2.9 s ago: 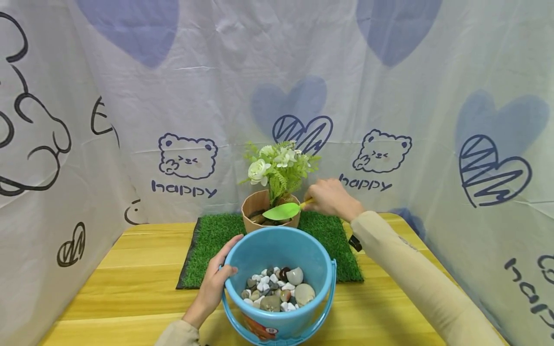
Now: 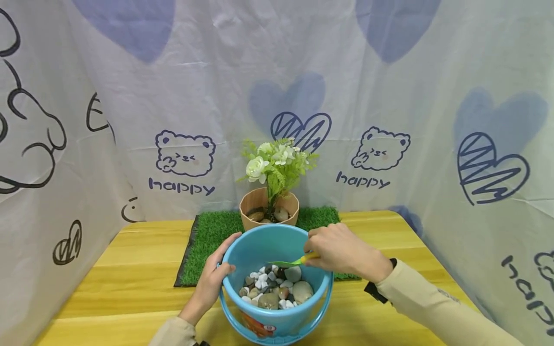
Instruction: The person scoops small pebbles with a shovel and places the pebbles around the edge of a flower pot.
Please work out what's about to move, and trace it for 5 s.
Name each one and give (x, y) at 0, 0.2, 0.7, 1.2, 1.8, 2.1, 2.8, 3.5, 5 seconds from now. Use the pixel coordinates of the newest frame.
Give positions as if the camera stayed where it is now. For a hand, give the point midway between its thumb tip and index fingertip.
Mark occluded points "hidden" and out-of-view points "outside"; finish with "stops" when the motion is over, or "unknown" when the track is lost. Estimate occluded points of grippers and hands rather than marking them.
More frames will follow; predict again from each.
green toy shovel with yellow handle: (290, 263) (292, 268) (293, 277) (293, 268) (288, 261) (285, 256) (284, 250) (281, 248) (279, 250)
pale grey pebble: (293, 274) (293, 274) (293, 270) (288, 263) (286, 256) (278, 251) (273, 248) (267, 245) (265, 247)
dark reddish-brown pebble: (281, 273) (281, 273) (282, 268) (276, 261) (271, 257) (264, 254) (258, 251) (252, 249) (249, 251)
right hand: (305, 259) (308, 261) (307, 264) (307, 259) (301, 254) (299, 249) (298, 242) stops

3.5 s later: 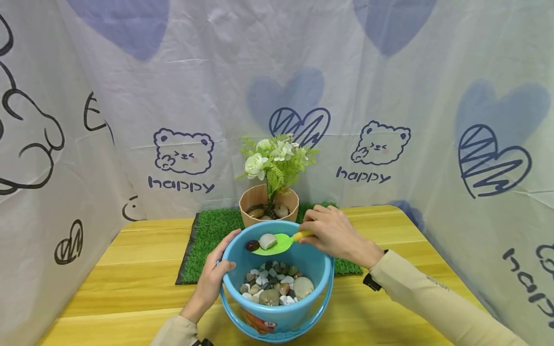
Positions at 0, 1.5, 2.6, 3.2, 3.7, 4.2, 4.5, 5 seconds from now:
green toy shovel with yellow handle: (280, 244) (279, 246) (294, 218) (297, 211) (300, 210) stops
pale grey pebble: (267, 241) (265, 243) (282, 213) (285, 208) (288, 207) (287, 206) (286, 205) (284, 212)
dark reddish-brown pebble: (252, 246) (250, 247) (267, 213) hidden hidden hidden hidden hidden
right hand: (296, 235) (297, 236) (309, 214) (311, 207) stops

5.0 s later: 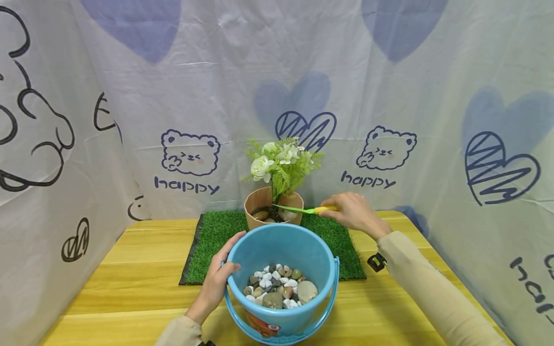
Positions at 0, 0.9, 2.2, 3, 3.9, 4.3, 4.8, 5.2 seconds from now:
green toy shovel with yellow handle: (303, 210) (301, 214) (289, 249) (291, 289) (292, 272) (286, 261) (282, 254) (278, 251)
chunky tan-brown pebble: (273, 301) (273, 301) (273, 301) hidden (278, 265) (274, 258) (265, 253) (258, 250)
right hand: (316, 210) (313, 216) (306, 246) (310, 268) (304, 260) (299, 253) (298, 245) (297, 242)

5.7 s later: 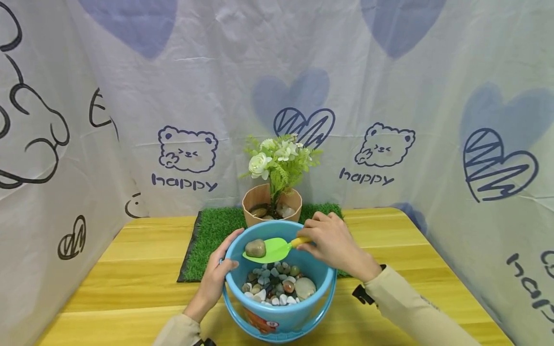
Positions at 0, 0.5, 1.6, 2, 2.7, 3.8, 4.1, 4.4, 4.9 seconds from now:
green toy shovel with yellow handle: (276, 250) (276, 250) (276, 247) (279, 243) (290, 215) (287, 208) (286, 207) (287, 202) (286, 202)
chunky tan-brown pebble: (255, 248) (255, 248) (256, 245) (259, 241) (270, 211) (269, 212) (264, 217) stops
right hand: (294, 241) (294, 241) (297, 238) (300, 236) (306, 211) (299, 202) stops

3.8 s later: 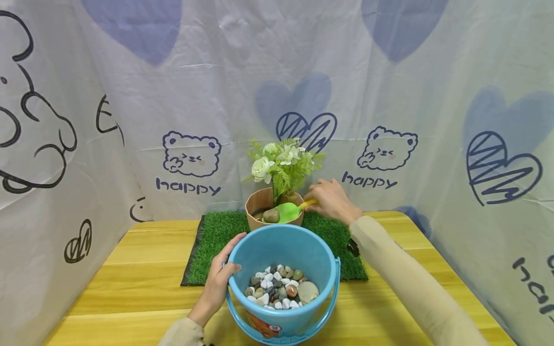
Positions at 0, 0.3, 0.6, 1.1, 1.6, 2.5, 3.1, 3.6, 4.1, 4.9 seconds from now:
green toy shovel with yellow handle: (290, 211) (289, 211) (290, 205) (288, 206) (288, 211) (290, 211) (289, 208) (283, 212) (289, 221) (291, 254)
right hand: (301, 206) (300, 203) (302, 200) (304, 203) (303, 208) (302, 212) (302, 210) (299, 217) (306, 226) (312, 244)

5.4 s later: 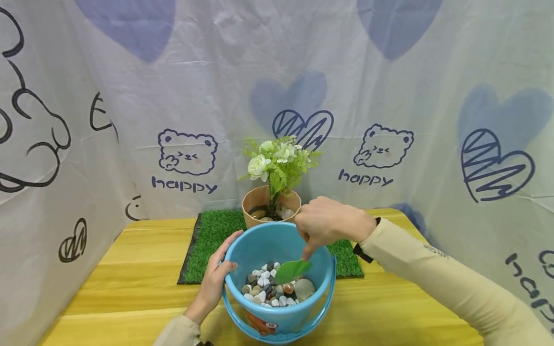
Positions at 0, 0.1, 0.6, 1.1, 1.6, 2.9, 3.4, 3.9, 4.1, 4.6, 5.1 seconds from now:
green toy shovel with yellow handle: (293, 270) (298, 275) (302, 272) (303, 286) (302, 272) (293, 266) (288, 258) (284, 253) (281, 253) stops
flat round beige pebble: (304, 289) (304, 289) (304, 289) (296, 279) (289, 269) (285, 264) (278, 255) (266, 254) (262, 254) (258, 256) (257, 256)
right hand: (308, 251) (308, 253) (305, 250) (306, 259) (301, 251) (306, 257) (305, 253) (300, 248) (298, 247) (294, 248) (293, 248)

